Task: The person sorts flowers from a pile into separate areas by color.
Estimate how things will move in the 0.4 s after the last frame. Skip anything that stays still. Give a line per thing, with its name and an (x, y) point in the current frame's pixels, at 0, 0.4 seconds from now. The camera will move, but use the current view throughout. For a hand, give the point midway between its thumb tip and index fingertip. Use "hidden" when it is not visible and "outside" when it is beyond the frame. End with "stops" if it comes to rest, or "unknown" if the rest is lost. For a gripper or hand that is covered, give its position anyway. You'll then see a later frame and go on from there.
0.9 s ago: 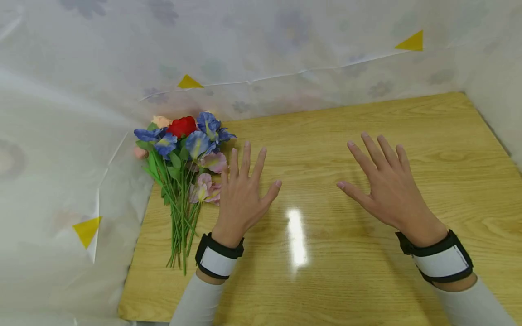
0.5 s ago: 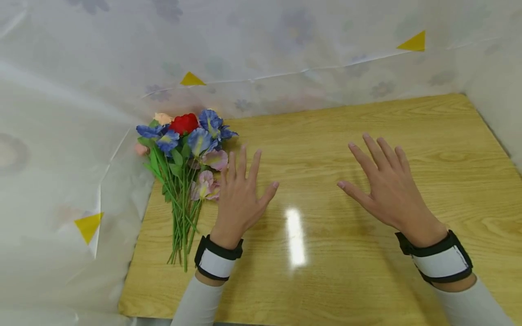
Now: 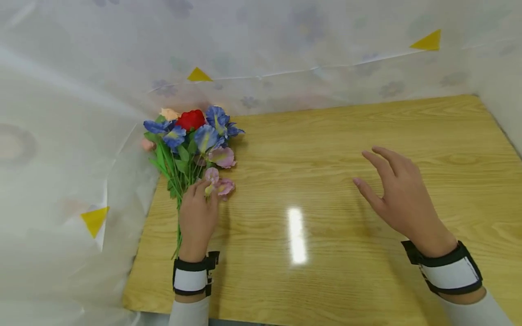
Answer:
left hand: (217, 187) (194, 201)
right hand: (362, 170) (350, 192)

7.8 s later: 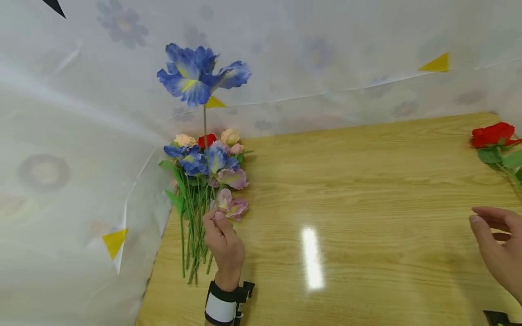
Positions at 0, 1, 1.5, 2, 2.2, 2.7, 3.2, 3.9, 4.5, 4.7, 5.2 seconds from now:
blue iris: hidden (404, 83) (413, 60) (415, 66) (436, 69) (466, 78) (444, 96) (453, 127) (435, 142) stops

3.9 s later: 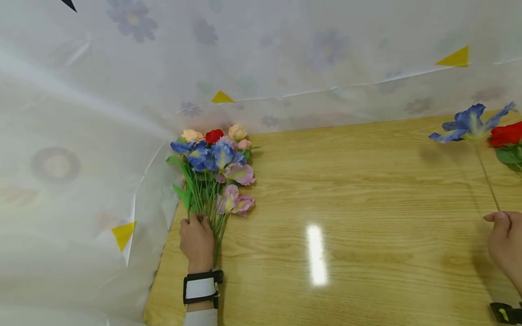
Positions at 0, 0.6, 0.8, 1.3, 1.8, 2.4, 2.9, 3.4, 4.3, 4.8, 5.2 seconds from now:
blue iris: (471, 124) (448, 140) (457, 143) stops
blue iris: (183, 147) (183, 147) (182, 147) (182, 146) (158, 142) (189, 111) (296, 85) (377, 92) (365, 79) (394, 76) (438, 81)
left hand: (206, 218) (204, 218) (203, 216) (197, 217) (189, 212) (223, 203) (282, 201) (323, 211) (318, 216) (231, 211) (221, 217)
right hand: (499, 218) (497, 218) (493, 218) (493, 215) (496, 204) (453, 196) (376, 191) (333, 194) (362, 190) (398, 185) (433, 185)

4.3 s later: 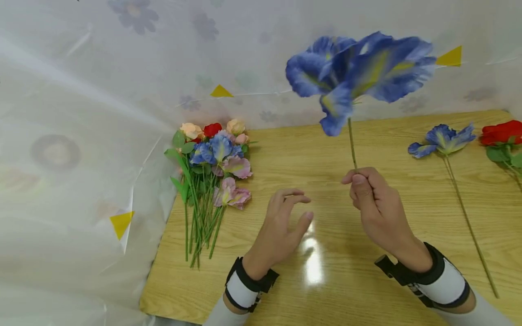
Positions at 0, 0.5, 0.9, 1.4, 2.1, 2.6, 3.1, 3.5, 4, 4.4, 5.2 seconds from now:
blue iris: (357, 74) (386, 72) (428, 78) (490, 107) (461, 135) (425, 152) (420, 157) stops
blue iris: (203, 154) (203, 154) (203, 154) (203, 154) (179, 146) (147, 145) (153, 139) (170, 131) (202, 118) (229, 108) (344, 109)
left hand: (312, 207) (228, 203) (218, 210) (212, 210) (192, 205) (178, 208) (184, 205) (203, 200) (228, 197) (247, 196) (315, 205)
right hand: (354, 182) (388, 178) (422, 179) (477, 197) (472, 206) (470, 207) (465, 212) (462, 215) (433, 203) (384, 200) (322, 196)

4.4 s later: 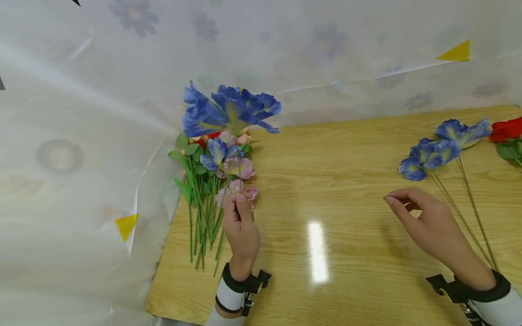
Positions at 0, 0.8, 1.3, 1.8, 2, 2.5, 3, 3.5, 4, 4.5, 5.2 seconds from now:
blue iris: (229, 110) (345, 110) (399, 91) (427, 82) (445, 87) (465, 123) (463, 144) (457, 147) stops
blue iris: (219, 155) (219, 155) (219, 155) (219, 155) (219, 155) (219, 155) (219, 155) (209, 155) (196, 154) (163, 165) (170, 177)
red rose: (215, 132) (215, 132) (215, 132) (215, 132) (215, 132) (215, 132) (215, 132) (213, 132) (203, 131) (177, 112) (176, 67)
left hand: (249, 198) (318, 208) (329, 211) (237, 199) (223, 209) (218, 218) (213, 223) (209, 218) (202, 218) (195, 218) (217, 210)
right hand: (389, 200) (325, 198) (357, 192) (433, 175) (449, 175) (482, 191) (485, 207) (477, 212) (473, 216) (471, 219) (471, 194)

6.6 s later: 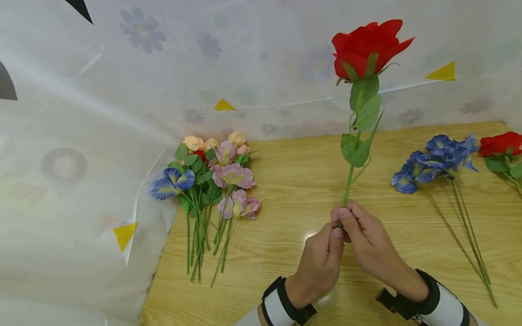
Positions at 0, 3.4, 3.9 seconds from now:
red rose: (369, 51) (497, 141) (497, 141)
pink iris: (238, 206) (209, 188) (212, 185)
left hand: (347, 236) (219, 224) (227, 219)

